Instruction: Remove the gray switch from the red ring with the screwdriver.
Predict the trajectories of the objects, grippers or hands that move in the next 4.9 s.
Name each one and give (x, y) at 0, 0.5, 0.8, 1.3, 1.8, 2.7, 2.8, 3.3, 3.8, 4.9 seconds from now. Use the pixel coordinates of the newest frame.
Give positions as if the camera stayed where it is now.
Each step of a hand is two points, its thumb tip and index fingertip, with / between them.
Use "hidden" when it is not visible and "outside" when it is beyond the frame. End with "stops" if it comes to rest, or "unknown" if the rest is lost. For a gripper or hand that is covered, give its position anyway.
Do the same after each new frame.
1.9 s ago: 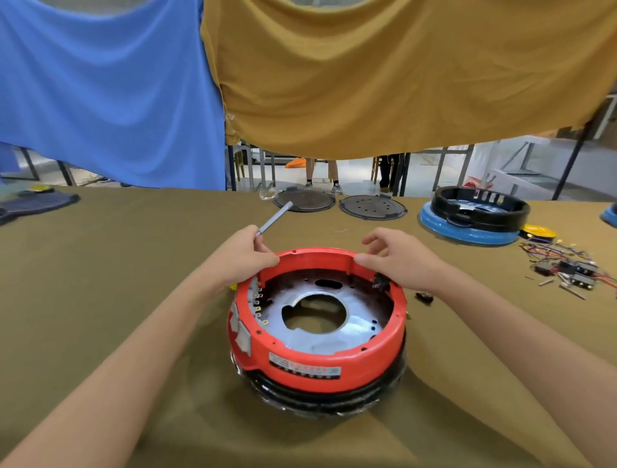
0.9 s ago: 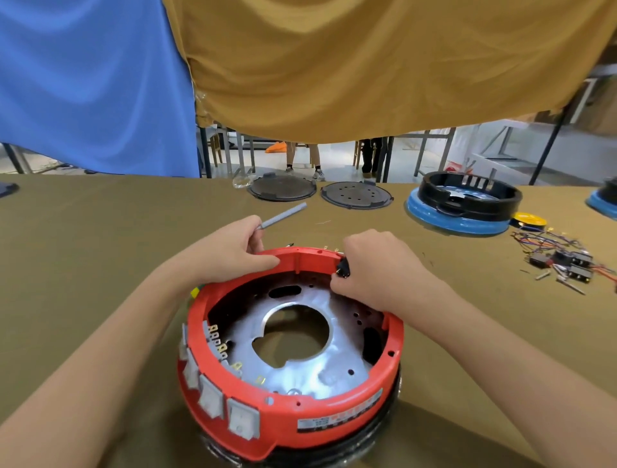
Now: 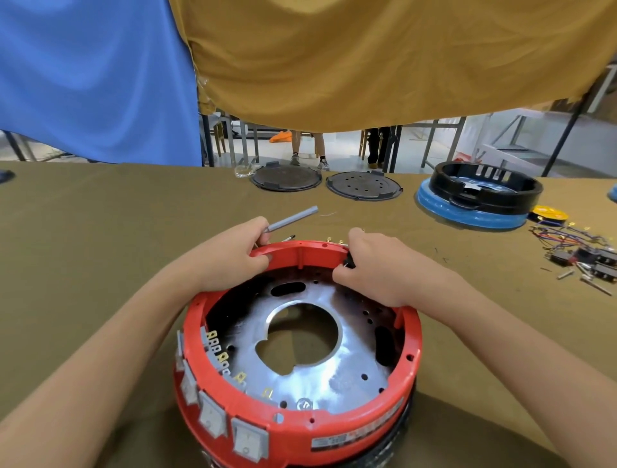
red ring housing with black base: (298, 352) (300, 352) (300, 352) (304, 351) (306, 350) (308, 351) (307, 352) (308, 354) (299, 352) (327, 343)
thin gray screwdriver: (290, 220) (292, 218) (289, 219) (290, 218) (289, 218) (290, 219) (289, 219) (291, 220) (276, 214) (266, 213)
black power socket: (349, 260) (345, 263) (345, 261) (351, 258) (350, 257) (351, 254) (351, 257) (356, 230) hidden hidden
left hand: (268, 254)/(263, 248) (268, 255)/(263, 247) (268, 254)/(262, 248) (267, 255)/(261, 248) (268, 255)/(261, 248) (267, 256)/(260, 249) (267, 256)/(261, 249) (267, 256)/(260, 249) (272, 262)/(252, 248) (266, 264)/(247, 252)
right hand: (332, 263)/(353, 262) (339, 266)/(352, 254) (336, 262)/(351, 259) (336, 263)/(354, 258) (331, 261)/(354, 255) (334, 255)/(354, 254) (335, 263)/(355, 256) (343, 234)/(363, 237) (383, 225)/(395, 244) (331, 246)/(318, 234)

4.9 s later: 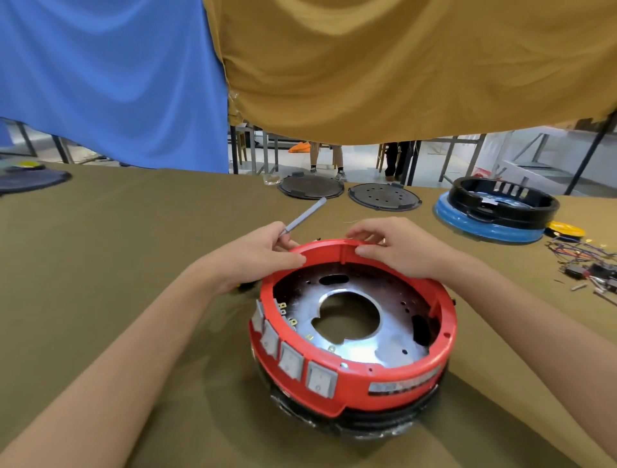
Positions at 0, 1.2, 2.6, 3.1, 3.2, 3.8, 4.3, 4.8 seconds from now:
red ring housing with black base: (352, 333) (354, 357) (357, 375) (353, 357) stops
thin gray screwdriver: (304, 216) (337, 302) (419, 353) (463, 368) (462, 369) (466, 365) (458, 362) (436, 350)
left hand: (301, 260)/(286, 249) (331, 333)/(297, 345) (395, 351)/(362, 382) (385, 392)/(385, 343) (383, 391)/(385, 348) (379, 390)/(378, 350) (381, 394)/(378, 349) (389, 396)/(380, 352)
right hand: (357, 248)/(345, 237) (396, 374)/(386, 363) (393, 353)/(387, 314) (442, 363)/(438, 369) (443, 366)/(439, 371) (442, 369)/(436, 365) (434, 368)/(430, 369) (405, 370)/(414, 366)

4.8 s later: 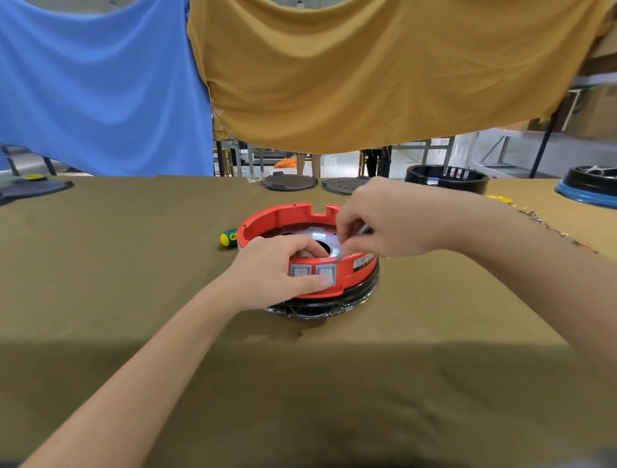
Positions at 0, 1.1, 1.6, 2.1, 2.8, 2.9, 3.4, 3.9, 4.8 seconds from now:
thin gray screwdriver: (355, 237) (340, 245) (338, 245) (349, 227) (348, 226) (349, 227) (349, 231) (348, 232) (315, 231)
left hand: (331, 278)/(327, 257) (331, 282)/(326, 258) (332, 286)/(326, 257) (333, 285)/(326, 257) (338, 287)/(328, 258) stops
right hand: (336, 252)/(343, 252) (331, 249)/(339, 253) (326, 242)/(333, 240) (330, 250)/(342, 239) (336, 180)/(349, 222) (344, 187)/(354, 223) (335, 174)/(354, 220) (340, 198)/(353, 219) (287, 187)/(320, 211)

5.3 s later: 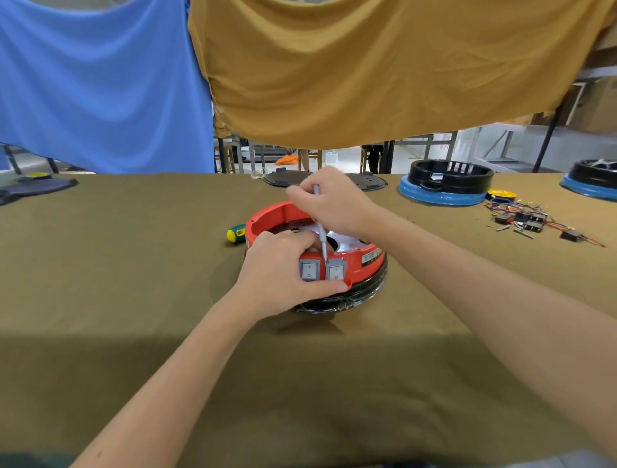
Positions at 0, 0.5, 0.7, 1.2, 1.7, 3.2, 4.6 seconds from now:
thin gray screwdriver: (321, 226) (317, 238) (316, 241) (360, 226) (355, 229) (362, 250) (313, 239)
left hand: (352, 280)/(329, 248) (351, 282)/(331, 251) (351, 280)/(329, 252) (351, 280)/(334, 254) (351, 280)/(335, 252) (347, 281)/(339, 254) (324, 281)/(329, 253)
right hand: (292, 190)/(322, 205) (283, 198)/(314, 215) (279, 202)/(310, 218) (346, 173)/(370, 213) (347, 184)/(363, 214) (364, 196)/(366, 243) (269, 198)/(305, 216)

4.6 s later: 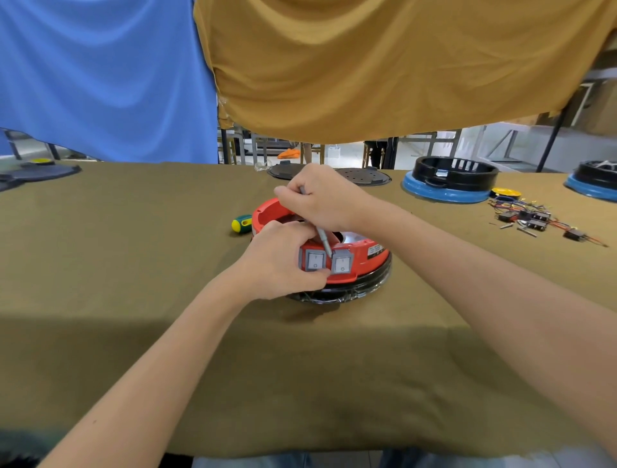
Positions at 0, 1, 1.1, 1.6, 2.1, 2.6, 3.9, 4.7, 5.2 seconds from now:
thin gray screwdriver: (320, 230) (334, 235) (328, 242) (319, 236) (369, 226) (374, 235) (383, 262) (364, 249) (372, 245)
left hand: (330, 271)/(335, 245) (333, 270)/(333, 248) (331, 271)/(332, 245) (336, 272)/(332, 248) (338, 277)/(335, 252) (336, 278)/(338, 254) (337, 278)/(337, 253) (342, 280)/(340, 253) (351, 281)/(340, 251)
right hand: (278, 188)/(313, 206) (307, 180)/(340, 215) (289, 192)/(325, 222) (277, 196)/(319, 217) (360, 173)/(376, 219) (375, 184)/(381, 229) (382, 260)/(393, 268) (366, 236)/(376, 237) (366, 246)/(388, 247)

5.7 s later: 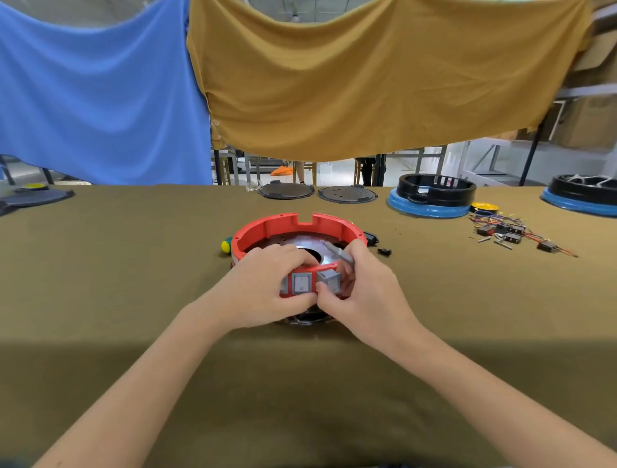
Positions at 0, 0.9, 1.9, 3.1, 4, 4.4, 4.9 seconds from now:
red ring housing with black base: (300, 266) (275, 265) stops
thin gray screwdriver: (339, 253) (395, 218) (353, 247) (348, 228) (332, 223) (327, 230) (327, 241)
gray rocker switch: (329, 281) (377, 251) hidden (374, 251) (374, 251) hidden hidden
left hand: (322, 293)/(320, 266) (328, 277)/(319, 249) (319, 272)/(318, 261) stops
right hand: (317, 284)/(341, 276) (376, 230)/(390, 237) (357, 251)/(354, 247) (346, 237)/(342, 237) (323, 220)/(321, 216) (304, 206)/(313, 212) (308, 206)/(320, 230)

